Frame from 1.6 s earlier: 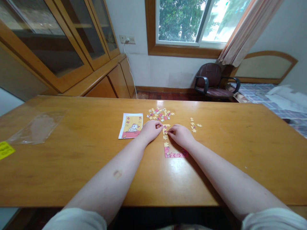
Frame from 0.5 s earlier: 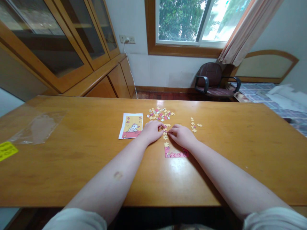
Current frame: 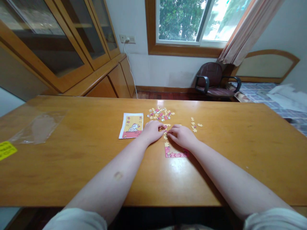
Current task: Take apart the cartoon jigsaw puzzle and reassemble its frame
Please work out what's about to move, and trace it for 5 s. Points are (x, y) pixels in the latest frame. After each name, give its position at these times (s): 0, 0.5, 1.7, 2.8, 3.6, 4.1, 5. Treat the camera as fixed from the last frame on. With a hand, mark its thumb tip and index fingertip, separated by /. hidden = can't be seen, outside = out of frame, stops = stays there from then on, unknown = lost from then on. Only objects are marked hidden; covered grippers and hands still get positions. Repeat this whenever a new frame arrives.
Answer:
right hand: (168, 134)/(168, 135) (168, 139)/(167, 139) (168, 137)/(167, 136) (191, 119)/(191, 124) (197, 126)/(192, 127) (195, 127)/(195, 128) (199, 129)/(197, 128)

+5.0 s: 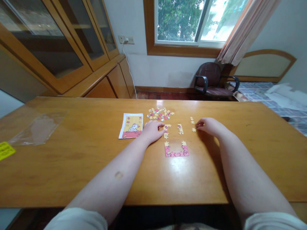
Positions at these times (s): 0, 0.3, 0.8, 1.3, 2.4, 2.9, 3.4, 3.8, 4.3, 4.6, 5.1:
yellow jigsaw edge piece: (197, 126) (197, 127) (183, 134) (182, 138) (183, 139) stops
left hand: (165, 130)/(165, 127) (165, 130)/(165, 127) (165, 130)/(164, 127) (165, 130)/(164, 127) (165, 130)/(164, 127) (171, 135)/(172, 132) (184, 155)/(183, 144) (182, 154)/(182, 143) (182, 154)/(182, 141) (183, 153)/(182, 143) (179, 146)/(180, 139)
right hand: (198, 128)/(196, 127) (198, 127)/(200, 127) (186, 134)/(185, 134) (184, 138)/(182, 138) (185, 138)/(184, 139) (190, 140)/(189, 139) (187, 153)/(188, 145) (187, 153)/(187, 146) (186, 153)/(186, 142) (187, 153)/(188, 146) (189, 141)/(190, 138)

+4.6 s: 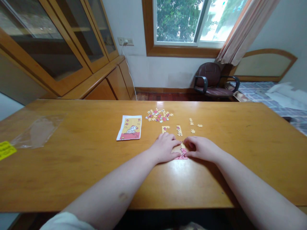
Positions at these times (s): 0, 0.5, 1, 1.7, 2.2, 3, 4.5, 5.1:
yellow jigsaw edge piece: (193, 131) (193, 131) (192, 132) (191, 133) (190, 133) (189, 133) (189, 134) (181, 121)
left hand: (182, 155)/(181, 145) (178, 148)/(179, 141) (162, 128)/(163, 129) (162, 129)/(164, 130) (162, 128)/(164, 130) (161, 127)/(163, 129) (164, 133)/(165, 130) (165, 131)/(166, 129)
right hand: (186, 155)/(187, 148) (188, 142)/(190, 140) (195, 133)/(192, 133) (191, 134)/(192, 134) (194, 133)/(190, 132) (191, 133)/(189, 133) (190, 135)/(190, 136) (182, 123)/(180, 122)

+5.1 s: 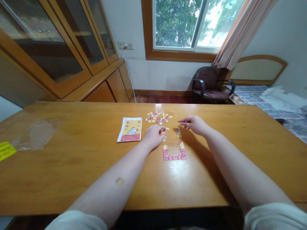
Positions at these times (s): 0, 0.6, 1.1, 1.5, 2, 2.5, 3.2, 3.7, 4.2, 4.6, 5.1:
yellow jigsaw edge piece: (180, 123) (175, 129) (174, 128) (174, 128) (175, 128) (178, 123) (184, 132) (183, 131) (182, 131) stops
right hand: (181, 125)/(179, 124) (175, 127)/(176, 128) (175, 127)/(176, 128) (175, 126)/(175, 128) (174, 127)/(176, 128) (177, 122)/(178, 123) (185, 132)/(186, 130) (184, 132)/(185, 131) (184, 132)/(184, 131) (184, 131)/(184, 130) (186, 131)/(180, 130)

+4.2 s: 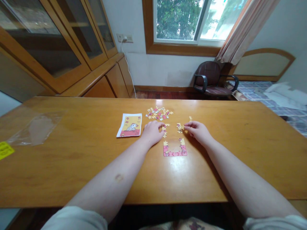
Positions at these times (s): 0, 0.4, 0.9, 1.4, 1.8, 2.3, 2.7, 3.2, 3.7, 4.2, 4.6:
yellow jigsaw edge piece: (182, 127) (183, 127) (181, 126) (170, 126) (170, 126) (176, 129) (172, 135) (170, 135) (175, 132) (181, 135) (181, 136)
left hand: (163, 130)/(165, 126) (163, 130)/(163, 125) (165, 131)/(163, 125) (165, 131)/(164, 125) (165, 131)/(164, 125) (164, 129)/(164, 125) (165, 129)/(164, 125) (165, 130)/(164, 126) (165, 129)/(163, 126) (164, 128)/(163, 126) (179, 150)/(182, 144)
right hand: (184, 128)/(185, 127) (184, 127)/(184, 126) (187, 127)/(181, 126) (177, 128)/(170, 126) (175, 128)/(170, 126) (178, 129)/(174, 130) (175, 135)/(171, 134) (173, 137)/(169, 135) (177, 133)/(174, 131) (184, 134)/(182, 135) (181, 135)/(179, 136)

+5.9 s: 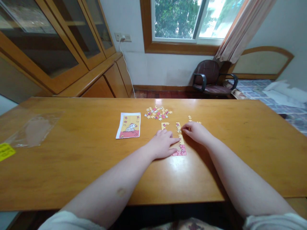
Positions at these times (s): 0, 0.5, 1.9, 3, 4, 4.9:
left hand: (178, 150)/(180, 141) (163, 130)/(163, 123) (176, 147)/(178, 135) unknown
right hand: (184, 130)/(181, 131) (181, 130)/(179, 125) (180, 128)/(179, 125) (182, 132)/(180, 132) stops

